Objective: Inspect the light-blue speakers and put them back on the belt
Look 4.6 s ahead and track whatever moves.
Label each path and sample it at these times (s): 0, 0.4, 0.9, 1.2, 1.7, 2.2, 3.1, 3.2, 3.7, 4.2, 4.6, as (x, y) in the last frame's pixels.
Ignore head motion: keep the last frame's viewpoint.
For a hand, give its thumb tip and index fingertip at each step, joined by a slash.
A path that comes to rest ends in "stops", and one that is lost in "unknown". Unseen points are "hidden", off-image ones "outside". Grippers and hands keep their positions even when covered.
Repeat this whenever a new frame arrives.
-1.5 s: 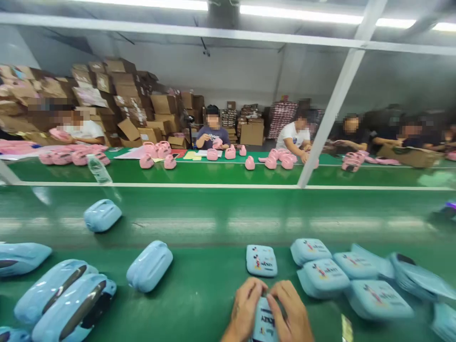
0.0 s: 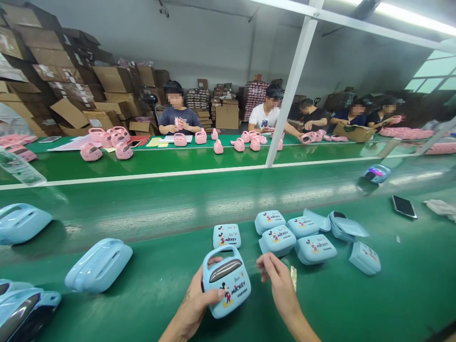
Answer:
light-blue Mickey speaker with handle: (227, 281) (232, 280) (230, 283) (230, 283) (215, 290) (214, 298) (217, 299) (217, 302) (221, 298) (200, 275) (208, 272)
left hand: (224, 292)/(221, 262) (227, 312)/(236, 269) (237, 304)/(227, 267) (237, 303)/(228, 268) (211, 306)/(211, 269) (201, 325)/(206, 269) (213, 318)/(210, 277) (222, 323)/(210, 277) (224, 327)/(218, 277) (189, 268)/(192, 262) (194, 297)/(203, 248)
right hand: (257, 258)/(250, 270) (250, 251)/(232, 259) (253, 255)/(231, 263) (252, 255)/(232, 263) (231, 303)/(229, 259) (225, 328)/(230, 268) (239, 310)/(235, 265) (244, 306)/(235, 265) (230, 321)/(227, 265) (207, 286)/(207, 253) (221, 254)/(204, 268)

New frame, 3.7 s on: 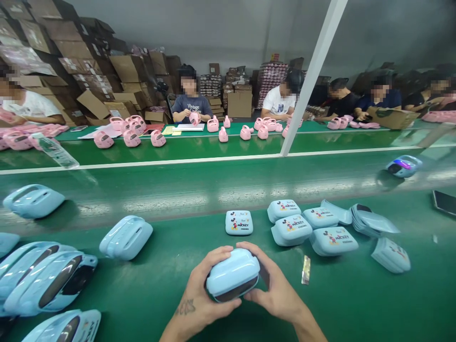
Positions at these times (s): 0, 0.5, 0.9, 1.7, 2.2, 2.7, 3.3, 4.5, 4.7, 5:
light-blue Mickey speaker with handle: (233, 275) (213, 254) (220, 252) (237, 271) (231, 252) (222, 256) (223, 260) (238, 257) stops
left hand: (236, 300)/(230, 256) (203, 246)/(206, 241) (208, 271)/(216, 230) (238, 288)/(230, 242) (228, 285)/(223, 233) (214, 266)/(215, 238) (207, 266)/(215, 238) (243, 275)/(235, 244) (245, 280)/(237, 245) (248, 288)/(236, 244)
right hand: (242, 296)/(239, 247) (219, 264)/(220, 234) (233, 236)/(216, 247) (251, 250)/(246, 255) (240, 244)/(236, 227) (227, 270)/(232, 236) (225, 283)/(231, 241) (261, 238)/(241, 241) stops

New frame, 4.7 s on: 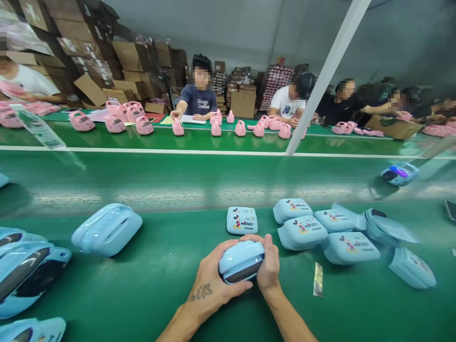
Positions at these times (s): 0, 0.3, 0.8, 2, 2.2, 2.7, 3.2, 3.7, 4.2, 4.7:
light-blue Mickey speaker with handle: (242, 261) (242, 264) (232, 257) (156, 186) stops
light-blue Mickey speaker with handle: (107, 230) (107, 230) (107, 230) (107, 230) (115, 240) (212, 242) (192, 237) (193, 237) (206, 250) (193, 244)
light-blue Mickey cover panel: (242, 219) (242, 219) (242, 219) (242, 219) (242, 219) (242, 219) (242, 219) (241, 231) (239, 247) (241, 242)
left hand: (247, 287)/(238, 245) (251, 298)/(238, 244) (233, 258)/(222, 237) (84, 229)/(58, 225) (96, 234)/(93, 235) (201, 231)/(195, 217) (193, 248)/(185, 218) (180, 237)/(185, 219) (184, 244)/(203, 233) (170, 240)/(194, 230)
right hand: (268, 237)/(242, 242) (269, 236)/(242, 243) (258, 234)/(238, 232) (221, 255)/(216, 255) (221, 256)/(217, 252) (226, 262)/(229, 226) (233, 243)/(234, 215) (240, 236)/(237, 214) (245, 254)/(240, 230) (243, 252)/(239, 231)

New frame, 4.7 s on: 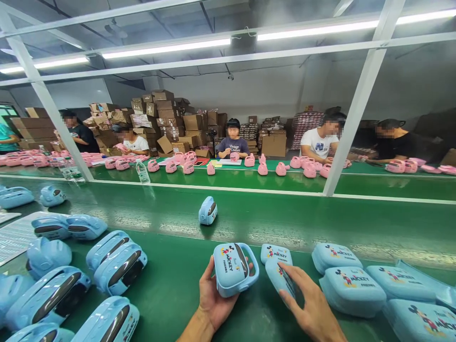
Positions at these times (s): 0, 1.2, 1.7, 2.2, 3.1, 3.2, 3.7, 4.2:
light-blue Mickey speaker with handle: (234, 269) (256, 280) (255, 283) (253, 282) (249, 277) (249, 277) (252, 281) (242, 267)
light-blue Mickey cover panel: (280, 278) (287, 294) (289, 292) (282, 295) (280, 292) (280, 291) stops
left hand: (219, 257)/(237, 253) (262, 305)/(251, 259) (262, 305)/(252, 266) (241, 275)/(252, 266) (246, 280)/(241, 256) (248, 283)/(239, 255) (256, 297)/(245, 261) (240, 265)/(235, 252)
right hand: (282, 291)/(277, 266) (270, 294)/(279, 260) (277, 297)/(275, 267) (277, 309)/(272, 274) (279, 303)/(273, 269) (278, 304)/(273, 267) (277, 302)/(274, 268) (279, 298)/(274, 268)

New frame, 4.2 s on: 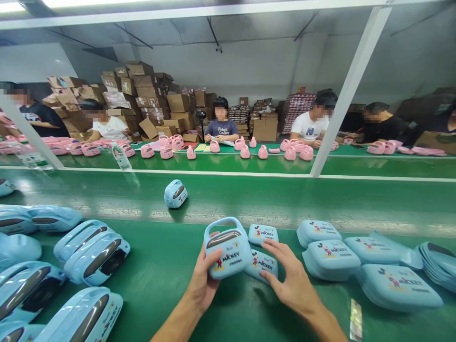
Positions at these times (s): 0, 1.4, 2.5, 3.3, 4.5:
light-blue Mickey speaker with handle: (227, 249) (245, 270) (247, 268) (234, 258) (250, 273)
left hand: (224, 249)/(220, 236) (251, 312)/(241, 244) (251, 295)/(235, 236) (216, 246)/(236, 246) (253, 301)/(248, 258)
right hand: (263, 274)/(259, 248) (266, 274)/(250, 262) (263, 264)/(243, 267) (261, 286)/(247, 282) (254, 298)/(252, 259)

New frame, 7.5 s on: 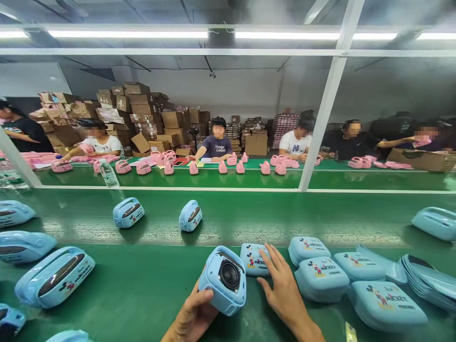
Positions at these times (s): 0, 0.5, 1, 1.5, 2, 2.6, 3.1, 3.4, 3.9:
light-blue speaker with black driver: (224, 280) (221, 284) (228, 292) (234, 299) (234, 310) (234, 314) (229, 313) (235, 301) (241, 295)
light-blue Mickey cover panel: (255, 259) (252, 277) (244, 293) (234, 297) (247, 311) (249, 315) (242, 316) (243, 300) hidden
left hand: (211, 292)/(220, 259) (212, 267)/(215, 260) (230, 293)/(220, 262) (224, 284)/(235, 282) (238, 302)/(235, 273) (244, 308)/(235, 279) (240, 300)/(231, 277) (231, 291)/(232, 274) (237, 329)/(233, 269)
right hand: (265, 275)/(258, 253) (253, 286)/(253, 263) (236, 317)/(240, 276) (245, 314)/(239, 282) outside/(239, 284) outside/(243, 286) outside/(238, 285) outside/(243, 271) (245, 325)/(248, 275)

